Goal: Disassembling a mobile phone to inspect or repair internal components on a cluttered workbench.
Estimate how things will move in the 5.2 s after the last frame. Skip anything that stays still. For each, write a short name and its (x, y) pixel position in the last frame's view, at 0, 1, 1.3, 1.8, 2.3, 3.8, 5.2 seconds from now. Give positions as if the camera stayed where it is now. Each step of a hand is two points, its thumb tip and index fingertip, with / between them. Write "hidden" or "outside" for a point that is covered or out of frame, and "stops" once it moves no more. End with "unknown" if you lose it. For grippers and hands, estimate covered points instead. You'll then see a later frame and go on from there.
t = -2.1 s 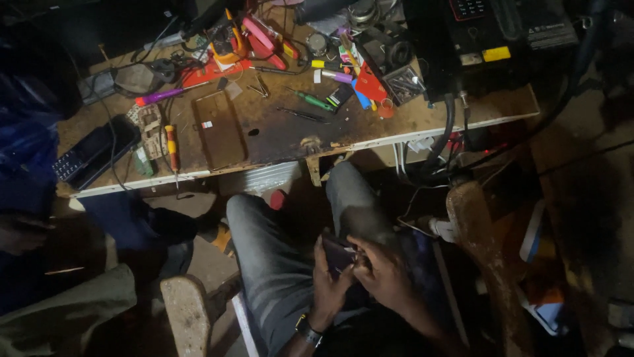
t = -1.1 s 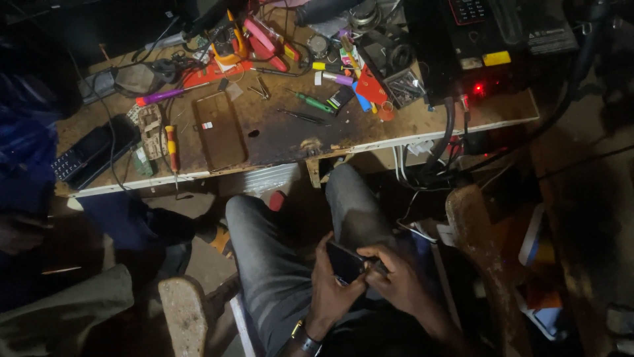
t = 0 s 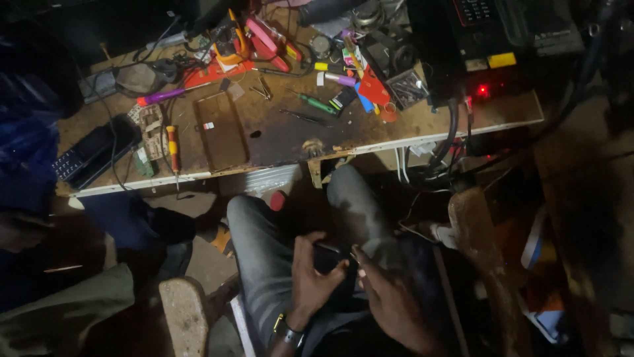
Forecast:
black smartphone: (332, 264) (341, 277) (340, 276) (341, 277) (340, 279) (339, 275) (345, 276)
left hand: (343, 262)/(326, 235) (356, 278)/(337, 254) (355, 275)/(336, 254) (361, 283)/(340, 256) (360, 286)/(330, 248) (348, 265)/(341, 251) (360, 276)/(340, 250)
right hand: (362, 278)/(355, 247) (376, 296)/(361, 270) (374, 297)/(358, 268) (369, 289)/(347, 260) (366, 291)/(350, 262) (356, 279)/(344, 253) (363, 280)/(344, 260)

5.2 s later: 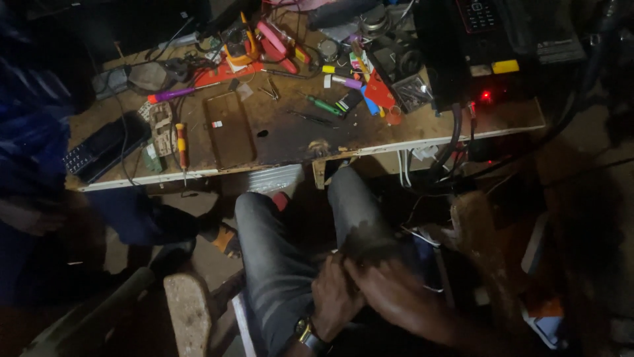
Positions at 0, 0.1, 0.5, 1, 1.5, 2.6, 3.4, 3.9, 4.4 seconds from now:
black smartphone: (349, 277) (350, 277) (353, 275) (347, 274) (351, 277) (349, 276) (356, 285) stops
left hand: (364, 277)/(343, 252) (363, 280)/(343, 252) (377, 284)/(341, 251) (364, 274)/(339, 253) (367, 283)/(338, 255) (367, 280)/(335, 253) (376, 292)/(345, 263) stops
right hand: (366, 282)/(348, 261) (363, 283)/(349, 268) (363, 291)/(350, 263) (364, 276)/(350, 259) (367, 288)/(353, 260) (368, 287)/(357, 259) (381, 296)/(362, 265) (379, 295)/(363, 266) (377, 293)/(362, 266)

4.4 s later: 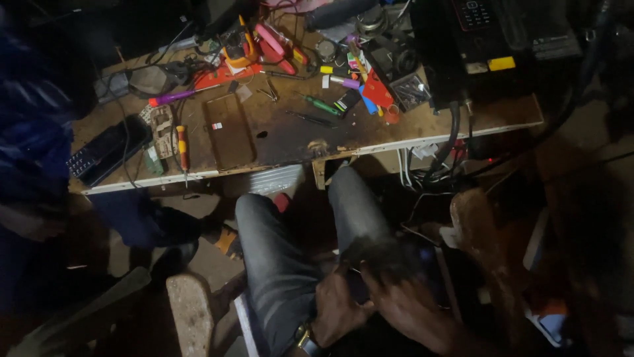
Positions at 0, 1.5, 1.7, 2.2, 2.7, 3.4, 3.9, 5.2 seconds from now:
black smartphone: (357, 285) (365, 279) (368, 280) (361, 279) (368, 280) (347, 273) (309, 270) (284, 288)
left hand: (378, 295)/(350, 258) (381, 293)/(356, 260) (381, 292)/(356, 259) (371, 282)/(359, 255) (380, 290)/(353, 258) (368, 285)/(334, 249) (323, 271)/(298, 246) (313, 280)/(261, 247)
right hand: (378, 291)/(363, 264) (382, 277)/(379, 279) (380, 270)/(379, 274) (375, 281)/(367, 255) (379, 265)/(376, 267) (373, 285)/(368, 286) (329, 279)/(325, 286) (328, 333)/(324, 289)

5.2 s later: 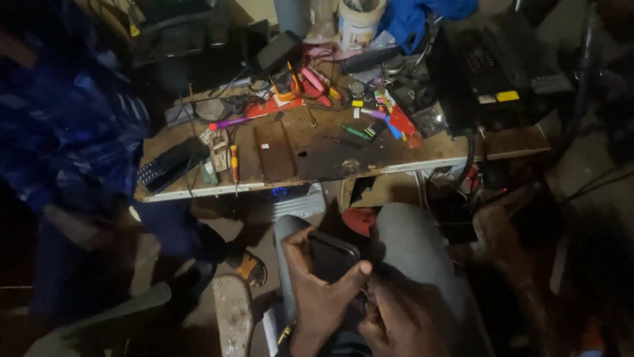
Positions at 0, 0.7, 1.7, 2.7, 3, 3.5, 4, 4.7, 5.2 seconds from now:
black smartphone: (335, 273) (314, 258) (386, 218) (418, 248) (417, 254) (423, 259) (427, 264) (439, 282) (436, 289)
thin metal pry tool: (365, 293) (340, 296) (425, 253) hidden hidden hidden hidden (491, 240) (472, 261)
left hand: (364, 260)/(316, 235) (325, 227)/(291, 215) (404, 179)/(373, 172) (440, 274)/(408, 211) (445, 283)/(405, 221) (446, 278)/(409, 228) (457, 288)/(416, 239) (455, 303)/(432, 270) (449, 310)/(436, 272)
right hand: (373, 320)/(369, 277) (349, 320)/(339, 299) (414, 284)/(397, 251) (454, 269)/(430, 242) (464, 280)/(433, 237) (446, 283)/(439, 243) (461, 286)/(442, 248) (463, 274)/(445, 260) (463, 284)/(452, 284)

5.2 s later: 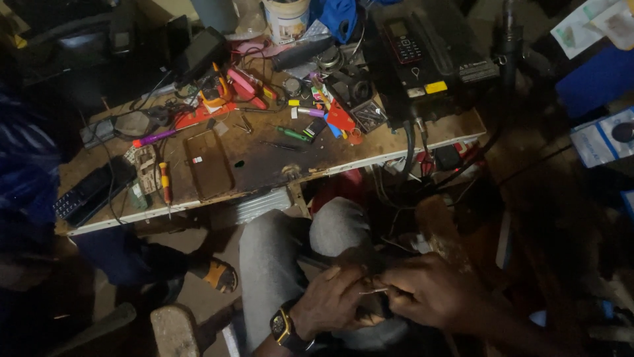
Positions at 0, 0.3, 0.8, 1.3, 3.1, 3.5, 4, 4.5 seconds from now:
black smartphone: (371, 298) (373, 298) (374, 293) (372, 292) (347, 277) (310, 260) (305, 257) (295, 273)
dark phone back cover: hidden hidden hidden hidden hidden hidden (286, 269) (270, 283)
thin metal pry tool: (376, 291) (374, 284) (366, 274) (370, 264) (268, 115) stops
left hand: (384, 318)/(371, 281) (382, 317)/(367, 288) (383, 319)/(373, 282) (383, 324)/(373, 269) (361, 313)/(322, 245) (305, 255)/(315, 237) (269, 261)/(311, 226) (258, 262)/(311, 223)
right hand: (394, 292)/(385, 292) (396, 292)/(401, 290) (384, 282)/(388, 279) (385, 276)/(379, 269) unknown

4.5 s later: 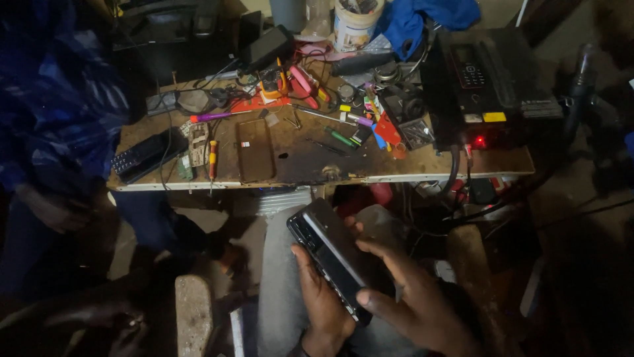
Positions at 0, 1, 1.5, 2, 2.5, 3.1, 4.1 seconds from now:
black smartphone: (329, 266) (314, 246) (297, 252) (304, 259) (308, 268) (307, 255) (296, 192)
dark phone back cover: (344, 255) (355, 182) (311, 165) (303, 160) stops
green screwdriver: (341, 137) (341, 137) (341, 137) (341, 137) (343, 132) (331, 140) (274, 136)
left hand: (294, 248)/(350, 222) (274, 233)/(325, 208) (254, 241)/(312, 214) (261, 245)/(313, 217) (263, 247)/(337, 228) (270, 231)/(323, 213) (272, 176)/(289, 174)
right hand: (361, 293)/(355, 244) (379, 187)/(380, 172) (317, 163)/(321, 168) (309, 165)/(322, 157) (344, 133)/(353, 134) (344, 145)/(351, 136) (291, 164)/(294, 149)

